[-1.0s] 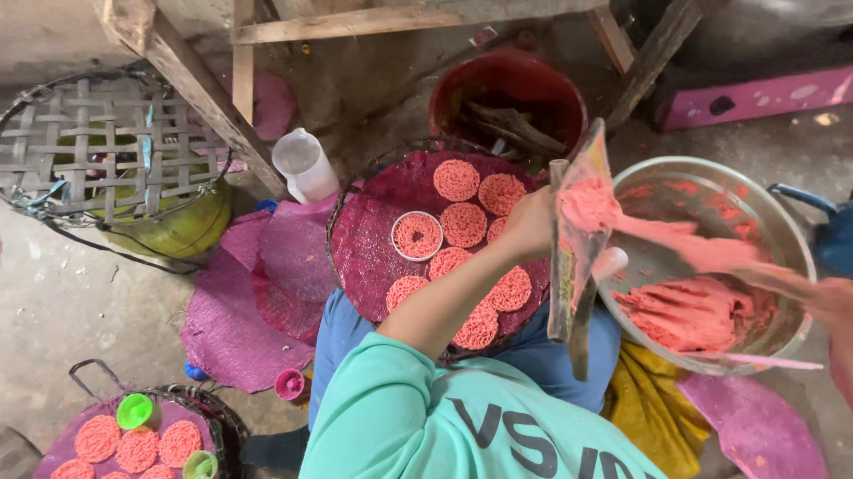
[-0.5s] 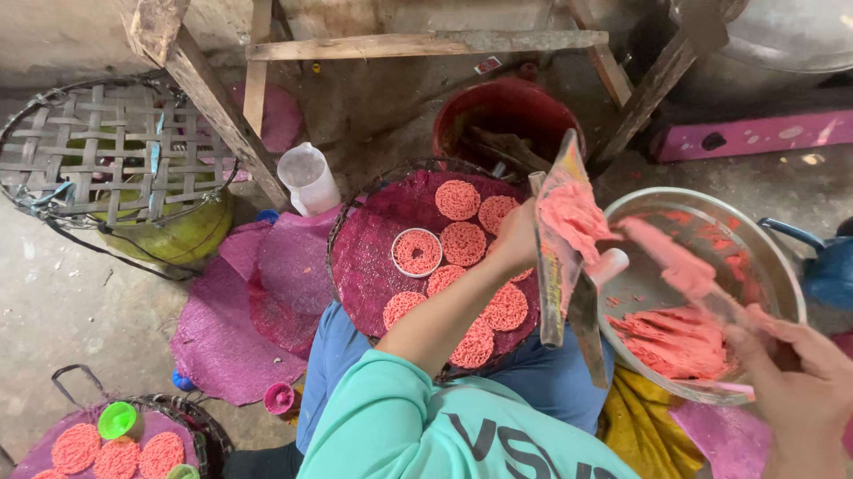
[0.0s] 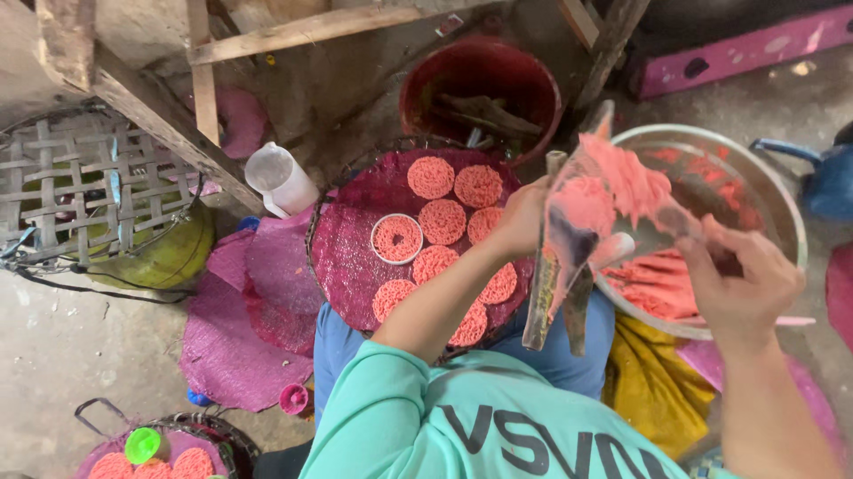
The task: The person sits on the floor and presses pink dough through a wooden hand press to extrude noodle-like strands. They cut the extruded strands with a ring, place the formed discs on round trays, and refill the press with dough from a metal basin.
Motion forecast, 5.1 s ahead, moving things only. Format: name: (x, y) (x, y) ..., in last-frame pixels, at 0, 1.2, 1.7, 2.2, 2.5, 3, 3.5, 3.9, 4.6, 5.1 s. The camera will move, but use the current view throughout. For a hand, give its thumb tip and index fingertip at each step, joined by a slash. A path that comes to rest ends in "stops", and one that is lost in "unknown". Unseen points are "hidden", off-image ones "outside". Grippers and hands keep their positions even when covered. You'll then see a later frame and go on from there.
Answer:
wooden press plate with metal barrel: (573, 229) (366, 226) (430, 255) (392, 275) (304, 312) (369, 265) (439, 282) (510, 259) (466, 247) (426, 194)
wooden press handle with plunger: (576, 273) (494, 307) (504, 203) (451, 272) (253, 329) (406, 242) (503, 216) (570, 206) (496, 214) (479, 170)
dough-covered spatula: (660, 206) (706, 319) (706, 319) (706, 319) (706, 319) hidden hidden hidden hidden hidden
left hand: (567, 204)/(562, 180) (411, 262)/(410, 199) (450, 275)/(446, 239) (413, 287)/(399, 256) (306, 302)/(301, 274) (398, 272)/(381, 240) (376, 251)/(397, 117) (438, 197)/(426, 97) (351, 148)/(381, 122) (403, 208)/(399, 154)
right hand: (684, 249)/(701, 238) (560, 307)/(476, 330) (497, 312)/(523, 212) (505, 318)/(532, 213) (591, 290)/(580, 276) (583, 235)/(587, 198) (596, 316)/(509, 308) (621, 272)/(575, 291) (564, 258)/(547, 255) (521, 246)/(474, 232)

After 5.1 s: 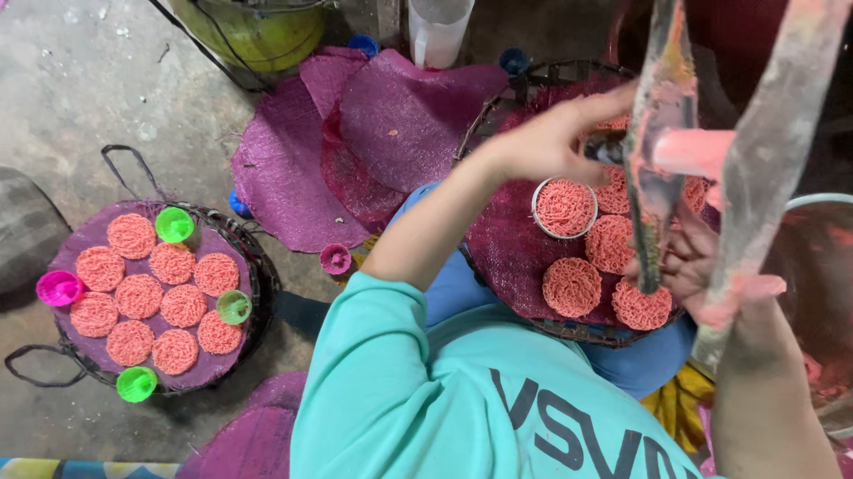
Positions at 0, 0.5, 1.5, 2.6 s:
wooden press plate with metal barrel: (656, 149) (423, 204) (419, 224) (576, 238)
wooden press handle with plunger: (766, 166) (366, 186) (364, 201) (685, 238)
white plastic ring: (564, 206) (561, 207) (552, 229) (522, 252)
left hand: (607, 147)/(644, 75) (424, 180)/(424, 140) (422, 201)/(426, 163) (558, 217)/(596, 129)
right hand: (778, 291)/(665, 219) (597, 206)/(606, 208) (591, 232)/(598, 232) (699, 326)/(599, 250)

